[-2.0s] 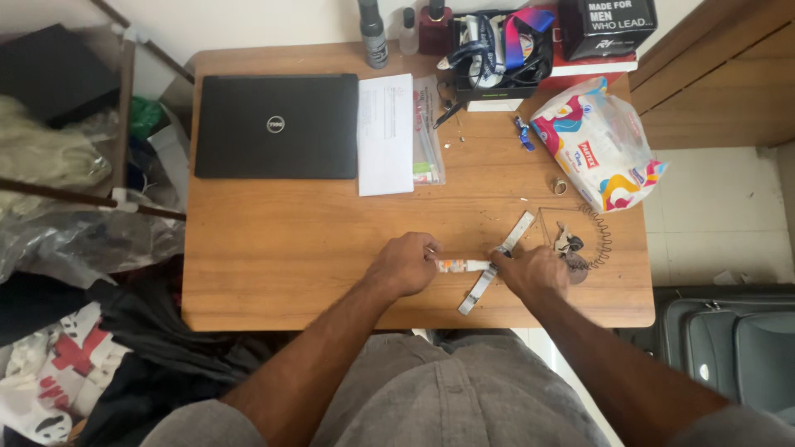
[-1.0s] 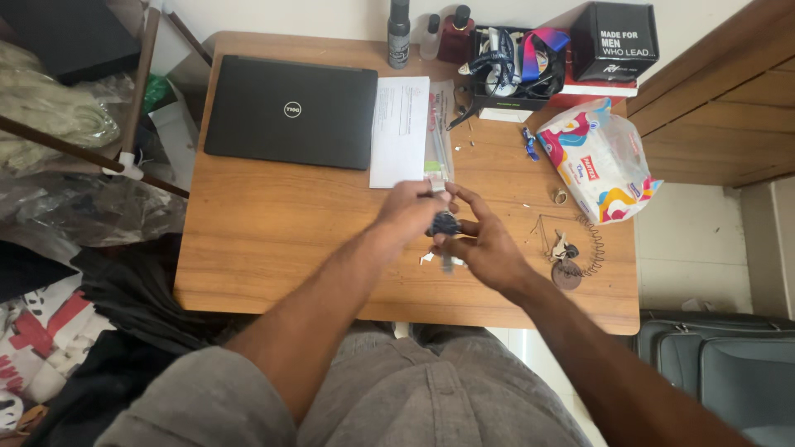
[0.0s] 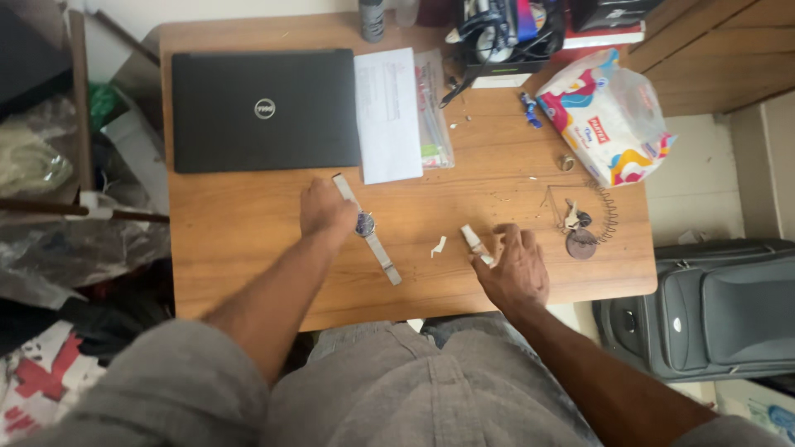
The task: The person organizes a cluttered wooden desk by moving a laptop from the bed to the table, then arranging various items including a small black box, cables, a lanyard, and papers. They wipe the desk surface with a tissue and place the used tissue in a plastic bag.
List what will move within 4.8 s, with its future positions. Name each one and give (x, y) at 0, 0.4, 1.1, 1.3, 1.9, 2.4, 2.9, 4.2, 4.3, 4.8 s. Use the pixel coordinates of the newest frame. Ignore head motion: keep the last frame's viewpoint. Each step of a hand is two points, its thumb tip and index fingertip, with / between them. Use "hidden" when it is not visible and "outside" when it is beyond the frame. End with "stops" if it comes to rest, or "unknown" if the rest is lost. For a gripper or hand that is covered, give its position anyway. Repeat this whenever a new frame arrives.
small white and orange glue bottle: (478, 246) (452, 219) (408, 196) (415, 194) (409, 219) stops
colourful plastic tissue pack: (605, 119) (605, 119) (605, 119) (605, 119) (608, 117) (608, 147) (583, 115) (590, 118) stops
left hand: (350, 201)/(339, 190) (455, 226)/(438, 215) (422, 209)/(410, 197) (435, 212)/(422, 188) (505, 188)/(494, 157) (525, 183)/(519, 152) (531, 184)/(522, 154) (525, 189)/(514, 155) stops
right hand: (471, 254)/(494, 234) (467, 240)/(476, 236) (518, 260)/(555, 229) (577, 213)/(603, 191) (642, 114)/(625, 114) (618, 143)/(637, 140) (595, 135)/(599, 123) (606, 139)/(597, 134) stops

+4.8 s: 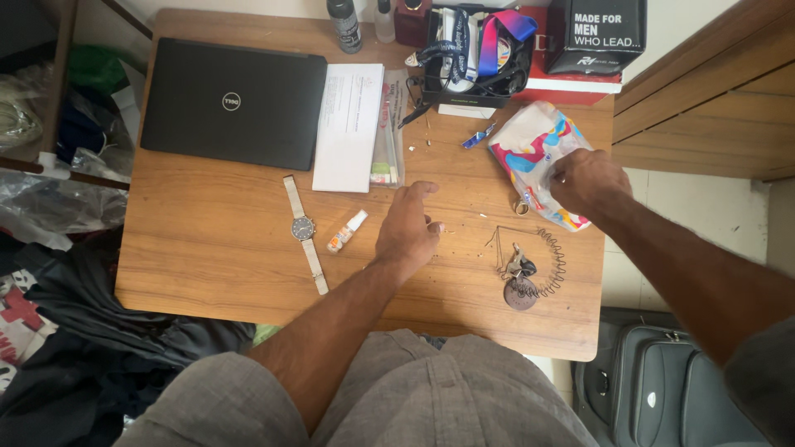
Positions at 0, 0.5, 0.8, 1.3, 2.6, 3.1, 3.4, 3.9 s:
colourful plastic tissue pack: (538, 160) (551, 161) (549, 158) (557, 173) (553, 178) (549, 181) (551, 182) (582, 156)
white paper tissue: hidden hidden hidden (575, 174) (594, 170) (653, 168) (745, 155) (536, 231)
left hand: (438, 226)/(433, 189) (450, 220)/(443, 187) (552, 211)/(579, 166) (563, 183)/(561, 187) (559, 183)/(542, 172) (548, 182)/(545, 173) (536, 189)/(530, 175) (526, 178)/(543, 185)
right hand: (560, 184)/(553, 178) (575, 166)/(577, 162) (586, 164)/(592, 150) (589, 179)/(586, 173) (621, 147)/(608, 156) (726, 133)/(698, 131) outside (572, 184)/(581, 159)

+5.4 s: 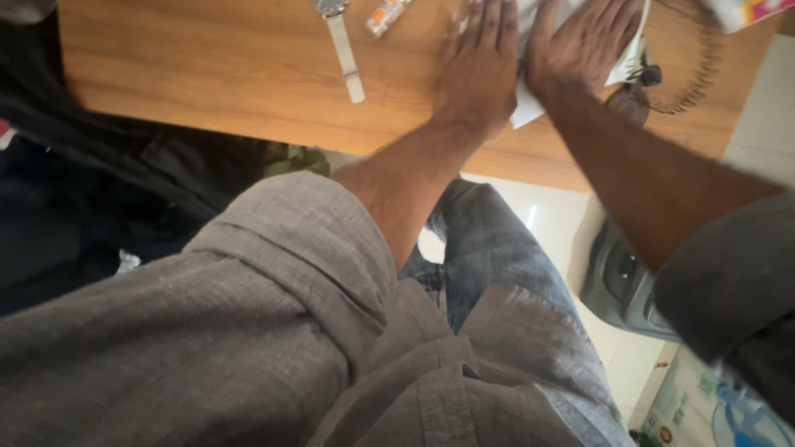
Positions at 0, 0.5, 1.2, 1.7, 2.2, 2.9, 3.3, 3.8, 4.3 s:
white paper tissue: (547, 68) (536, 32) outside (543, 28) (530, 104) (554, 100) (568, 68) (583, 84) (520, 110)
left hand: (506, 71)/(506, 1) outside outside (456, 89)/(466, 16) (458, 130)/(477, 57) (468, 150)/(478, 77) (474, 115)/(478, 41) (461, 98)/outside (426, 100)/outside

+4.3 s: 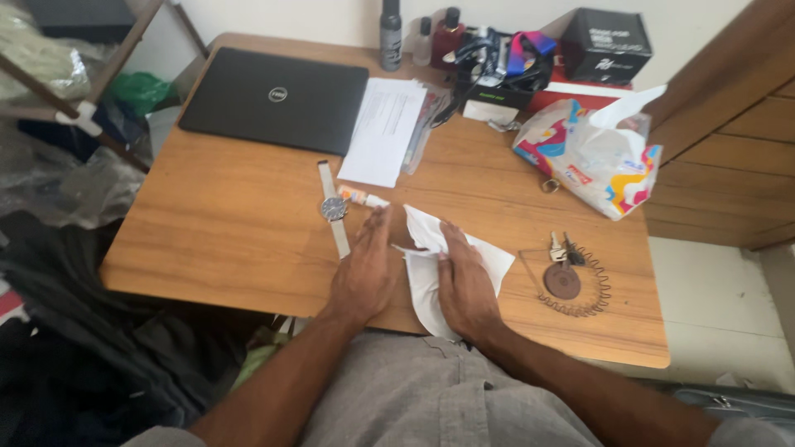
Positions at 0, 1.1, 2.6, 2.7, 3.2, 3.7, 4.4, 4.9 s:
white paper tissue: (445, 267) (435, 280) (418, 268) (417, 270) (413, 291) (417, 321) (463, 333) (472, 341)
left hand: (382, 264)/(381, 207) (413, 276)/(416, 272) (411, 276)/(396, 252) (407, 275)/(389, 250) (402, 298)/(393, 278) (394, 316)/(398, 320) (445, 275)/(469, 283) (471, 283)/(485, 299)
right hand: (443, 260)/(443, 228) (439, 274)/(432, 266) (428, 290)/(415, 271) (429, 293)/(417, 280) (428, 313)/(411, 294) (430, 329)/(420, 318) (464, 316)/(458, 296) (490, 356)/(496, 321)

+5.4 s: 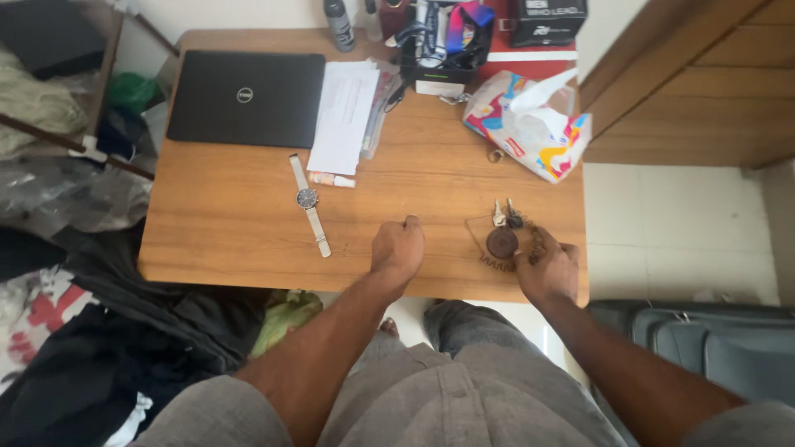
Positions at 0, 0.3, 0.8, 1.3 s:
white paper tissue: (542, 93) (542, 93) (568, 72) (471, 145)
keys with round fob and coiled cord: (506, 233) (468, 212) (460, 223) (460, 223)
left hand: (413, 215)/(415, 240) (416, 200)/(418, 224) (432, 152)/(444, 181) (392, 123)/(461, 128)
right hand: (518, 254)/(540, 226) (485, 210)/(495, 188) (567, 64)/(588, 53) (459, 168)/(448, 165)

